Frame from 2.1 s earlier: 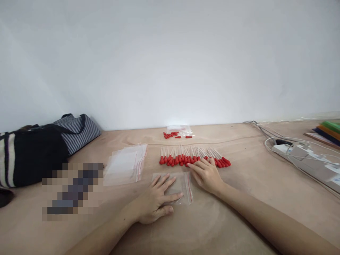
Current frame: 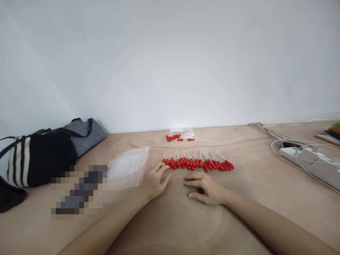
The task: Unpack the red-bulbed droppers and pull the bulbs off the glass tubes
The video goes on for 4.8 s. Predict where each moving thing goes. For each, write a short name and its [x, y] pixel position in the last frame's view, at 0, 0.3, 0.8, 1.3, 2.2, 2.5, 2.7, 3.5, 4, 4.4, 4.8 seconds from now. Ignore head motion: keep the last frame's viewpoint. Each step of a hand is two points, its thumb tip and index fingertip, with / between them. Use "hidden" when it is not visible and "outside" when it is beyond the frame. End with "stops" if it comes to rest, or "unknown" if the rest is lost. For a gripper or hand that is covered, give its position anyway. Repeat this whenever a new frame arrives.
red rubber bulb: hidden hidden [172, 168] [180, 181] [181, 182] [181, 182] [177, 180] [151, 165] [151, 168] hidden hidden
clear glass dropper tube: hidden hidden hidden [189, 183] [187, 183] [187, 183] [187, 180] [184, 177] [183, 179] [180, 186] [180, 186]
left hand: [169, 174]/[170, 168] [181, 166]/[180, 162] [170, 171]/[172, 169] [176, 182]/[179, 181] [179, 181]/[179, 187] [178, 181]/[179, 187] [176, 180]/[176, 185] [153, 166]/[151, 165] [156, 166]/[154, 165] [153, 167]/[152, 166] [161, 173]/[158, 170]
right hand: [191, 198]/[183, 186] [192, 198]/[183, 185] [194, 184]/[189, 180] [189, 183]/[185, 178] [188, 181]/[186, 182] [188, 182]/[187, 183] [192, 179]/[190, 180] [186, 189]/[182, 186] [183, 196]/[179, 182] [195, 184]/[190, 179] [195, 182]/[190, 179]

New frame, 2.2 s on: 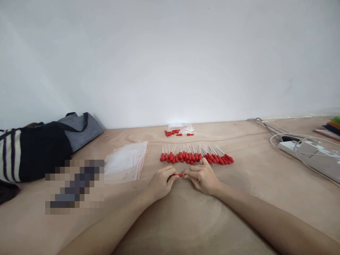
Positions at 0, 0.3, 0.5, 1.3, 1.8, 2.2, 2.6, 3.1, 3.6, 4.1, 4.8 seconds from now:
red rubber bulb: [180, 175] [179, 176] [176, 173] [148, 159] [149, 162] hidden hidden hidden [146, 166] stops
clear glass dropper tube: [186, 176] [185, 175] [186, 172] [182, 169] [181, 171] [178, 178] stops
red rubber bulb: hidden hidden hidden hidden hidden [162, 158] [162, 158] [162, 156] [183, 177] [179, 178] [169, 175]
clear glass dropper tube: hidden hidden hidden hidden hidden hidden [163, 149] [163, 148] [191, 176] [187, 179] [191, 176]
left hand: [177, 175]/[177, 181] [176, 175]/[177, 181] [174, 174]/[174, 179] [150, 160]/[149, 160] [153, 161]/[152, 159] [150, 162]/[149, 161] [159, 167]/[156, 165] [161, 157]/[163, 156] [179, 180]/[184, 176] [179, 178]/[180, 181] [169, 174]/[170, 179]
right hand: [186, 175]/[184, 176] [186, 176]/[185, 177] [191, 172]/[188, 174] [184, 183]/[180, 180] [181, 190]/[177, 175] [193, 177]/[188, 172] [193, 176]/[188, 173] [193, 177]/[189, 175] [191, 178]/[186, 174] [187, 179]/[185, 181] [194, 175]/[192, 177]

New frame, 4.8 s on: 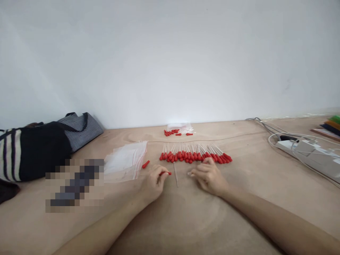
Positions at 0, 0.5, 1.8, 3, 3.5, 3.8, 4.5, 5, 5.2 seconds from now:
red rubber bulb: [168, 174] [155, 165] hidden [151, 166] stops
clear glass dropper tube: [190, 174] [184, 167] [179, 175] stops
red rubber bulb: hidden [163, 157] [158, 154] [183, 180] [184, 181] [164, 175] [154, 167] stops
clear glass dropper tube: hidden [164, 148] [161, 148] [189, 180] [190, 182] [194, 173] [184, 169] [181, 173] [180, 175]
left hand: [169, 173]/[169, 178] [154, 167]/[158, 163] [157, 156]/[156, 159] [180, 180]/[180, 184] [178, 181]/[180, 185] [165, 176]/[166, 179] [162, 168]/[156, 164] [168, 161]/[167, 153] [167, 160]/[168, 155]
right hand: [193, 174]/[191, 175] [191, 172]/[182, 170] [197, 177]/[190, 172] [193, 178]/[188, 182] [192, 180]/[188, 183] [196, 174]/[192, 174] [190, 172]/[182, 170] [185, 177]/[179, 175] [185, 178]/[177, 176]

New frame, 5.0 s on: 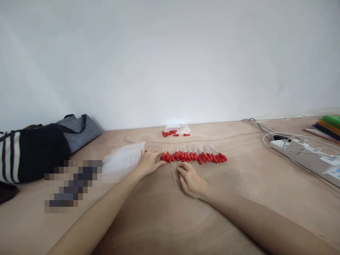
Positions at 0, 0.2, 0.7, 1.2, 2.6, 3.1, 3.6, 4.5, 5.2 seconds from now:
red rubber bulb: [163, 157] [162, 157] [159, 157] [178, 177] [165, 167] [151, 165] [157, 166] [157, 166] hidden
clear glass dropper tube: hidden hidden [164, 149] [185, 176] [183, 164] [181, 169] [178, 173] stops
red rubber bulb: hidden hidden hidden [161, 156] [161, 156] [161, 156] [161, 156] [164, 166] [178, 177]
clear glass dropper tube: hidden hidden hidden [164, 149] [164, 149] [164, 149] [164, 149] [174, 163] [184, 177]
left hand: [165, 162]/[165, 154] [164, 161]/[165, 155] [158, 161]/[161, 158] [172, 178]/[178, 176] [163, 168]/[166, 165] [154, 172]/[147, 172] [159, 171]/[150, 168] [160, 169]/[160, 169] [178, 177]/[178, 176]
right hand: [182, 177]/[176, 175] [181, 178]/[174, 175] [194, 177]/[186, 172] [189, 174]/[182, 173] [191, 172]/[183, 164] [186, 174]/[180, 173] [179, 178]/[176, 174] [191, 173]/[186, 164] [187, 176]/[181, 177]

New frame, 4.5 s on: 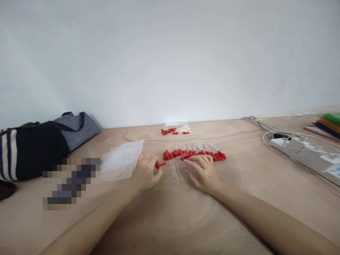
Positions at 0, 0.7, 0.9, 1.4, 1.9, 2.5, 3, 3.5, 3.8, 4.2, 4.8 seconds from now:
red rubber bulb: [162, 164] [177, 175] [176, 177] [176, 179] [171, 176] [146, 154] [147, 158] stops
clear glass dropper tube: [172, 161] [183, 175] [182, 177] [182, 178] [183, 174] [181, 166] [180, 170] stops
red rubber bulb: hidden hidden hidden hidden hidden hidden [165, 156] [165, 154] [163, 147] [171, 174] [175, 172]
clear glass dropper tube: hidden hidden hidden hidden hidden hidden hidden [166, 146] [168, 140] [179, 173] [181, 172]
left hand: [158, 167]/[158, 167] [176, 175]/[177, 174] [172, 176]/[175, 178] [169, 177]/[174, 180] [167, 174]/[171, 176] [146, 156]/[145, 152] [150, 156]/[148, 157] [166, 151]/[162, 157] [163, 149]/[161, 155] [170, 175]/[168, 177] [175, 172]/[175, 173]
right hand: [189, 171]/[185, 162] [186, 174]/[180, 175] [186, 176]/[180, 178] [186, 177]/[180, 178] [189, 172]/[186, 174] [185, 168]/[181, 170] [182, 171]/[176, 168] [191, 173]/[182, 171] [192, 171]/[183, 167] [183, 174]/[174, 170] [183, 171]/[179, 172]

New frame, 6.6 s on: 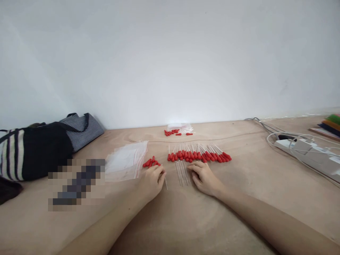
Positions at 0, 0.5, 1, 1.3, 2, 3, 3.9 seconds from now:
clear glass dropper tube: [165, 178] [176, 175] stops
red rubber bulb: hidden [172, 158] [172, 157] [173, 154] [177, 175] [155, 160] [153, 167]
clear glass dropper tube: hidden hidden hidden [173, 147] [184, 174] [190, 163] [187, 171]
left hand: [164, 173]/[164, 178] [173, 174]/[176, 176] [170, 157]/[169, 157] [171, 153]/[169, 158] [175, 178]/[175, 176] [155, 161]/[159, 160] [157, 167]/[158, 169]
right hand: [194, 174]/[186, 171] [188, 178]/[183, 176] [193, 174]/[187, 175] [193, 173]/[188, 174] [189, 173]/[183, 176] [198, 169]/[188, 163] [189, 172]/[185, 173]

